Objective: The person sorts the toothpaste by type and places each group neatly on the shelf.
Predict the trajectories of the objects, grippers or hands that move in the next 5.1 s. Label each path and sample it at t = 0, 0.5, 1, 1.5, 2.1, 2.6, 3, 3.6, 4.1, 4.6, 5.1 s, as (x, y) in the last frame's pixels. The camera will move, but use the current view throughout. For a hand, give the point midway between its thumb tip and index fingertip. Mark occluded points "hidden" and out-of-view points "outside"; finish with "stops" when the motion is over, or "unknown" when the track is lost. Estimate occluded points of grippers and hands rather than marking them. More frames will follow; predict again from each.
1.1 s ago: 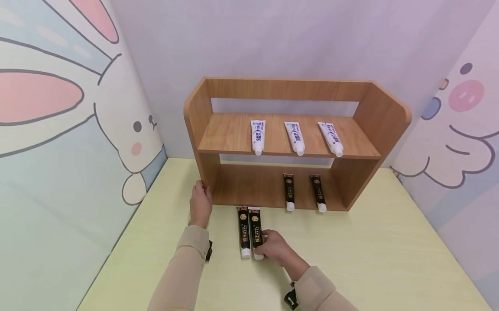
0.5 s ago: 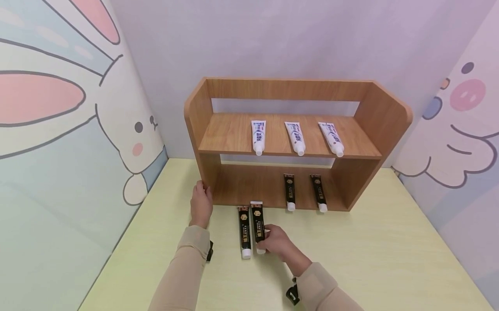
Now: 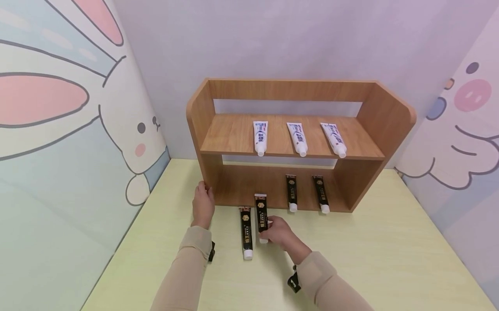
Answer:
black toothpaste tube: (262, 218) (264, 208) (266, 199) (265, 195) stops
right hand: (263, 229) (265, 218) (267, 210) (266, 205) (265, 202) (265, 201) (264, 200) (265, 201) (260, 208) (256, 216) (252, 230)

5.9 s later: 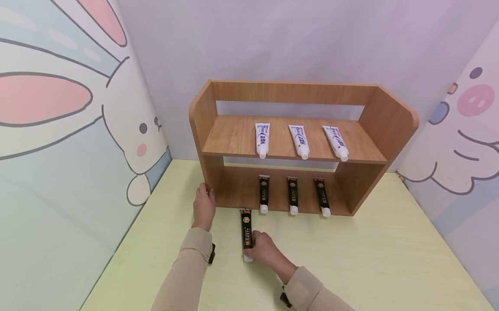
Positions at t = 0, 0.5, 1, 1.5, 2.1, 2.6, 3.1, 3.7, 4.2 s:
black toothpaste tube: (246, 234) (246, 234) (246, 234) (246, 231) (245, 222) (244, 212) (244, 203) (243, 196) (243, 193)
right hand: (248, 245) (248, 247) (249, 245) (247, 242) (245, 233) (245, 220) (242, 213) (242, 203) (243, 199)

